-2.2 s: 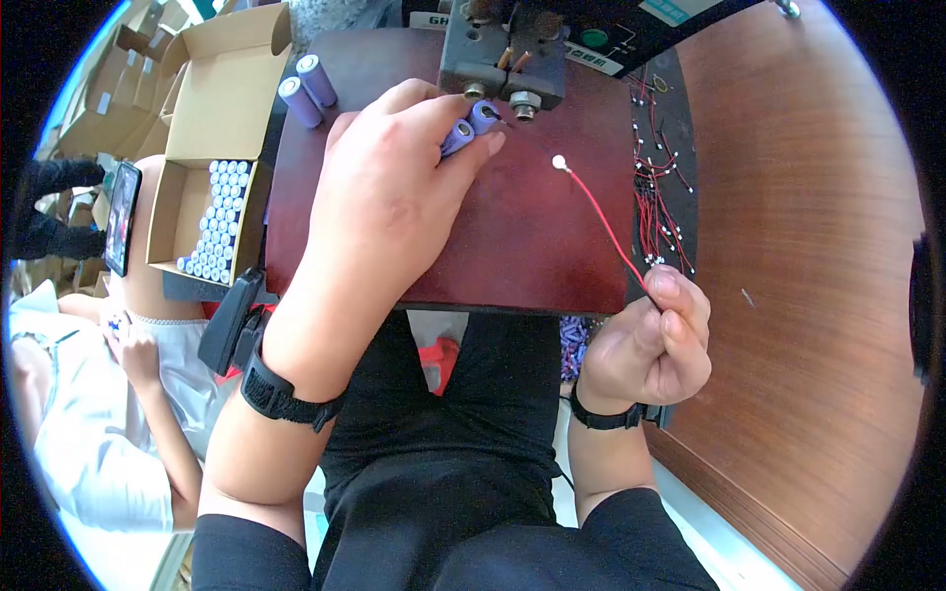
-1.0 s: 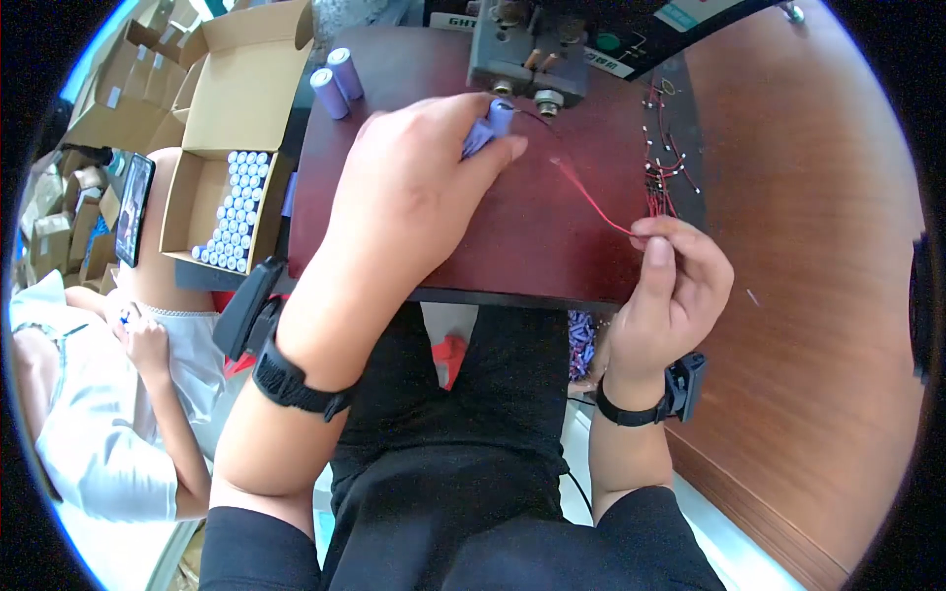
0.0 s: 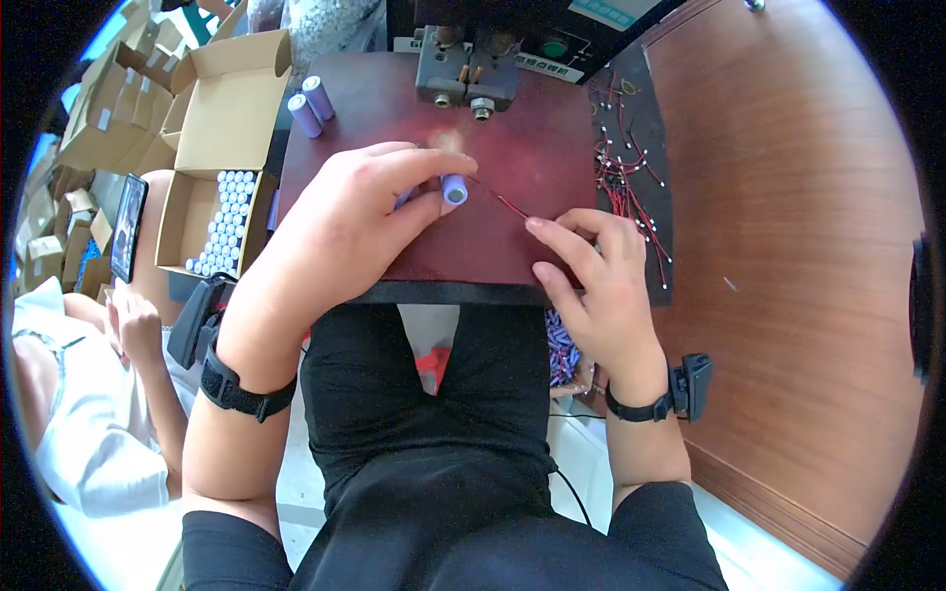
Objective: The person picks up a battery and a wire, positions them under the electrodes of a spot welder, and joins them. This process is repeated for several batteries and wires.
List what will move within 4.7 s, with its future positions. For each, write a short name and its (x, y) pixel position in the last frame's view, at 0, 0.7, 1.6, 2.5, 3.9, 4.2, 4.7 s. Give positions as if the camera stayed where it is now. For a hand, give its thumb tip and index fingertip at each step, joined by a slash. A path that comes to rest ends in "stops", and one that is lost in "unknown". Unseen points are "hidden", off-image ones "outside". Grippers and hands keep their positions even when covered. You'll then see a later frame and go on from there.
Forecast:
purple cylindrical battery: (454, 189) (452, 139) (452, 113) hidden hidden hidden hidden
purple cylindrical battery: (404, 197) hidden hidden hidden (409, 172) (403, 170) (431, 156)
red and black wire with white connector: (523, 216) (539, 184) (526, 134) hidden hidden hidden hidden
red and black wire with white connector: hidden hidden hidden hidden hidden (672, 209) (620, 186)
left hand: (445, 205)/(464, 161) (451, 159)/(440, 131) (456, 133)/(428, 122) (442, 200)/(459, 129) (419, 185)/(417, 147) (414, 182)/(410, 148) (444, 172)/(434, 144)
right hand: (543, 266)/(534, 229) (554, 208)/(567, 201) (546, 157)/(551, 153) (654, 339)/(660, 325) (666, 202)/(664, 204) (677, 222)/(677, 215) (633, 212)/(660, 194)

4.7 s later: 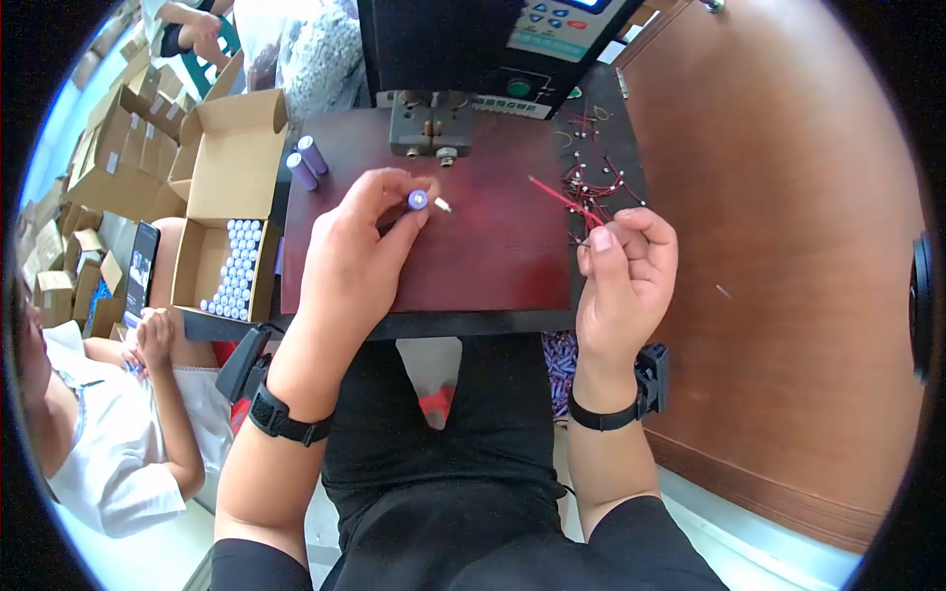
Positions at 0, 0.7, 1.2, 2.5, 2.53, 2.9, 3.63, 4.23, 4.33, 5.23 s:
purple cylindrical battery: (415, 202) (429, 174) (428, 165) (428, 170) (432, 173) (430, 171) (432, 165) (607, 356) (620, 385) hidden
purple cylindrical battery: (313, 155) (313, 155) (313, 155) (313, 155) (313, 155) (313, 155) (313, 155) (313, 155) (309, 152) (439, 215)
purple cylindrical battery: (303, 171) (303, 171) (303, 171) (303, 171) (303, 171) (303, 171) (303, 171) (303, 171) (295, 165) (410, 230)
red and black wire with white connector: (584, 211) (573, 184) (565, 172) (514, 169) (514, 169) (504, 168) (499, 166) (651, 364) (649, 375) hidden
left hand: (428, 216)/(418, 191) (435, 188)/(416, 172) (434, 181)/(416, 163) (422, 197)/(413, 172) (425, 196)/(415, 171) (427, 193)/(415, 169) (432, 186)/(415, 164) (313, 160)/(292, 136) (322, 158)/(310, 134) (445, 230)/(444, 211)
right hand: (599, 233)/(623, 213) (585, 203)/(615, 186) (579, 190)/(602, 174) (526, 179)/(534, 174) (527, 177)/(534, 172) (524, 175)/(531, 169) (515, 175)/(522, 169) (659, 363)/(665, 355) (659, 374)/(664, 361) (678, 231)/(679, 227)

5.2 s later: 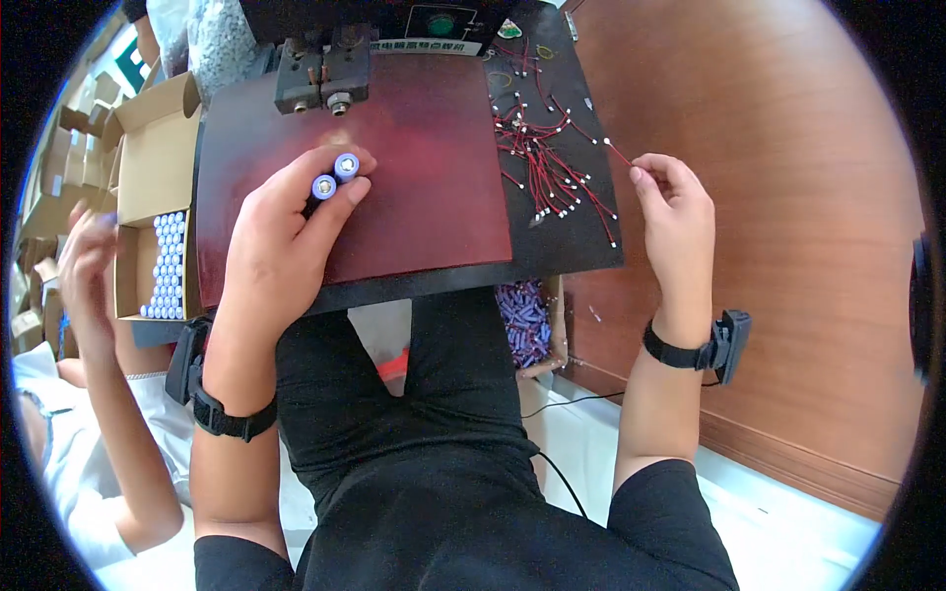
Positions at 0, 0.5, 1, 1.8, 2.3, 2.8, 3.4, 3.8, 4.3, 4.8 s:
purple cylindrical battery: (344, 168) (361, 158) (342, 124) (342, 110) (343, 110) (599, 347) (405, 307) (361, 283) (339, 225) (398, 183)
purple cylindrical battery: (321, 191) (338, 177) (328, 144) (328, 129) (331, 131) (300, 191) (358, 320) (317, 325) (322, 246) (390, 205)
red and black wire with white connector: (625, 160) (499, 201) (429, 161) (424, 148) (422, 150) (628, 337) (523, 273) (458, 244) (452, 184) (420, 168)
left hand: (362, 185)/(363, 164) (368, 181)/(363, 150) (351, 145)/(333, 125) (354, 130)/(329, 125) (353, 131)/(327, 125) (341, 180)/(318, 145) (425, 344)/(374, 324) (355, 325)/(371, 287) (354, 246)/(344, 212) (389, 206)/(382, 177)
right hand: (638, 170)/(639, 166) (516, 201)/(515, 196) (444, 162)/(436, 161) (438, 151)/(433, 151) (435, 153)/(432, 150) (638, 336)/(639, 333) (547, 281)/(529, 271) (475, 255)/(473, 238) (461, 205)/(461, 197) (427, 176)/(426, 174)

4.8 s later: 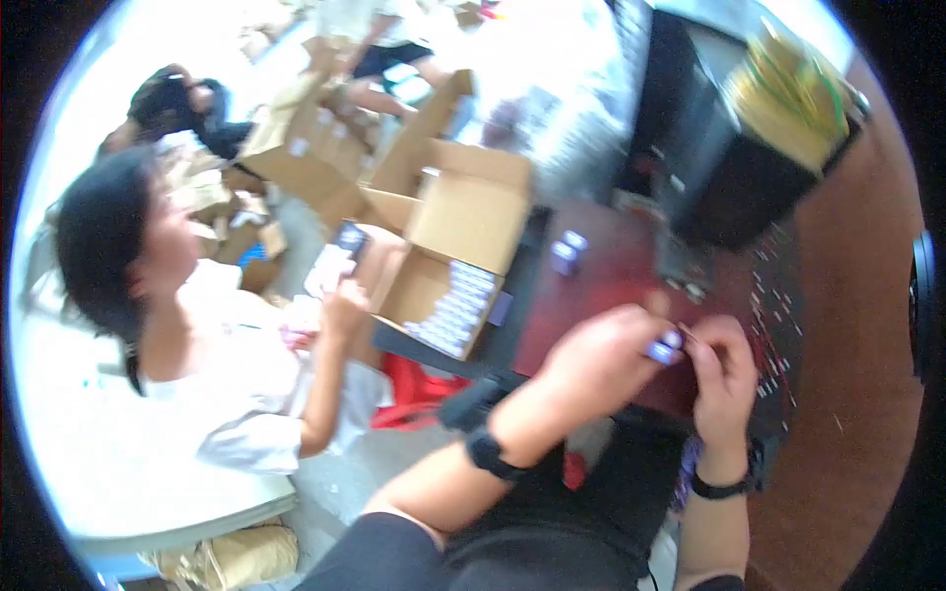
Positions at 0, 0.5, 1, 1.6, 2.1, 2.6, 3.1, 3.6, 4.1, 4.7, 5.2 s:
purple cylindrical battery: (671, 340) hidden hidden hidden hidden (663, 311) (645, 280) (646, 279) (646, 279) (637, 271) (700, 401)
purple cylindrical battery: (661, 353) (655, 324) (670, 368) (688, 378) (700, 373) (647, 334) (628, 300) (629, 301) (629, 302) (633, 295) (609, 344)
red and black wire with white connector: (690, 335) hidden hidden hidden hidden (710, 329) (687, 293) (681, 291) (676, 292) (677, 287) (723, 411)
left hand: (660, 354)/(661, 330) (661, 337)/(653, 310) (656, 361)/(677, 324) (668, 380)/(677, 352) (674, 385)/(685, 351) (655, 322)/(659, 298) (640, 296)/(636, 281) (641, 295)/(632, 277) (640, 294)/(632, 275) (636, 292)/(632, 271) (646, 342)/(646, 313)
right hand: (694, 344)/(692, 342) (688, 336)/(684, 331) (714, 347)/(709, 340) (735, 368)/(733, 364) (750, 361)/(746, 356) (714, 339)/(719, 333) (697, 302)/(705, 296) (687, 300)/(695, 295) (687, 300)/(691, 297) (684, 298)/(690, 296) (737, 420)/(743, 417)

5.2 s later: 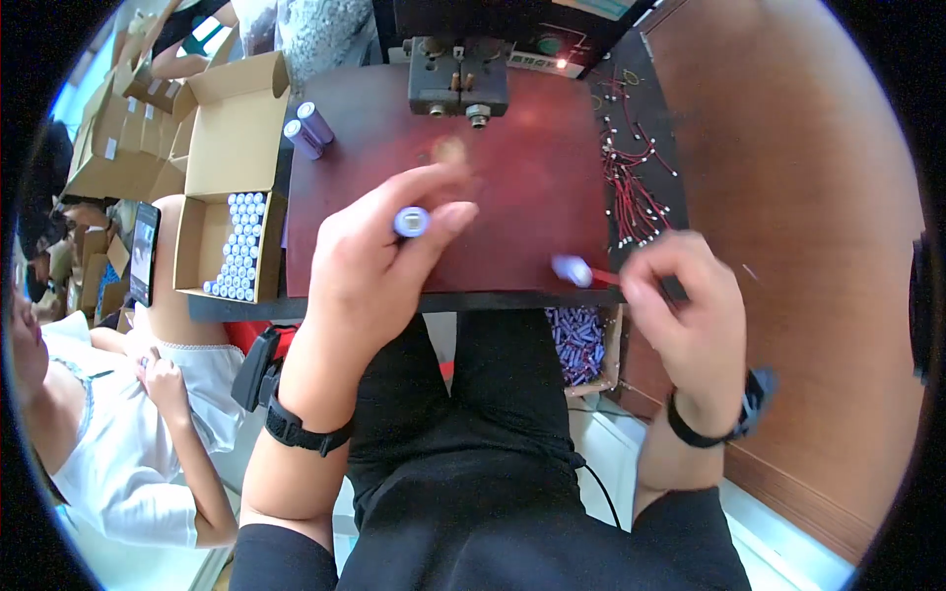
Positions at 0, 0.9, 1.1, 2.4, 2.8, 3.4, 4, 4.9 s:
purple cylindrical battery: (411, 223) (412, 194) (408, 191) (436, 191) (406, 204) (441, 345) (445, 254) (453, 148)
red and black wire with white connector: hidden hidden (700, 166) (705, 169) (621, 181) (643, 264) (646, 213) (645, 155)
left hand: (464, 207)/(455, 171) (444, 203)/(435, 179) (438, 195)/(429, 167) (447, 203)/(437, 177) (452, 213)/(444, 182) (509, 351)/(493, 303) (555, 279)/(545, 262) (464, 165)/(457, 145)
right hand: (634, 288)/(641, 282) (621, 187)/(626, 183) (711, 190)/(711, 192) (714, 168)/(716, 169) (648, 221)/(647, 207) (603, 311)/(592, 298) (583, 238)/(575, 228) (548, 161)/(550, 159)

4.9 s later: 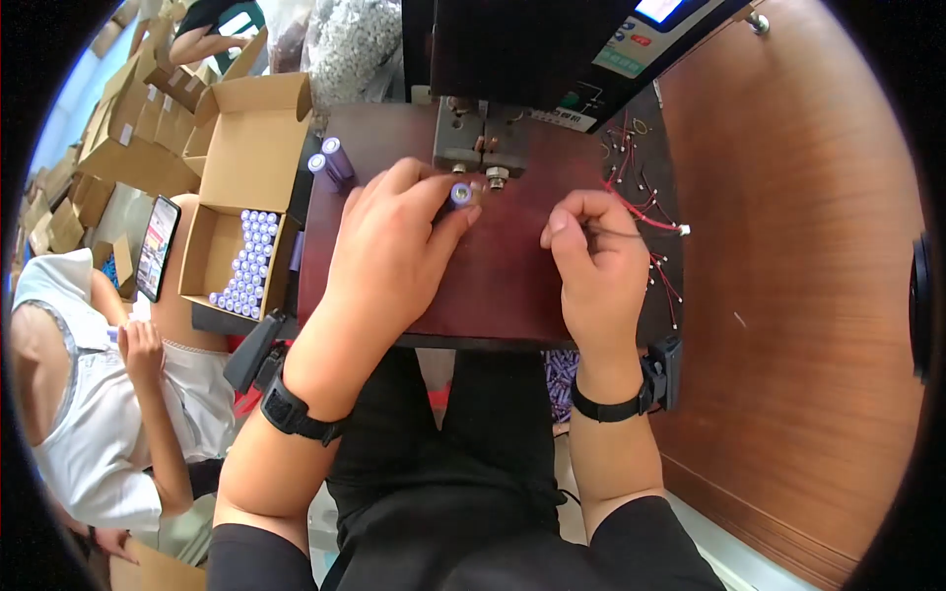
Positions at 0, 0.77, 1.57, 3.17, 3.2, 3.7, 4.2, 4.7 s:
purple cylindrical battery: (460, 197) (466, 183) (462, 181) (469, 177) stops
red and black wire with white connector: (640, 216) (630, 211) (607, 205) (581, 200) (582, 201) (587, 195) (580, 198) (577, 197)
left hand: (469, 215)/(464, 194) (468, 198)/(451, 184) (472, 200)/(450, 180) (471, 197)/(460, 168) (470, 196)/(459, 167) (467, 204)/(455, 176) (471, 196)/(456, 172) (468, 194)/(447, 174)
right hand: (548, 217)/(550, 214) (538, 214)/(543, 208) (652, 191)/(633, 176) (580, 235)/(592, 223) (580, 235)/(592, 224) (590, 225)/(593, 214) (581, 226)/(588, 214) (580, 224)/(586, 212)

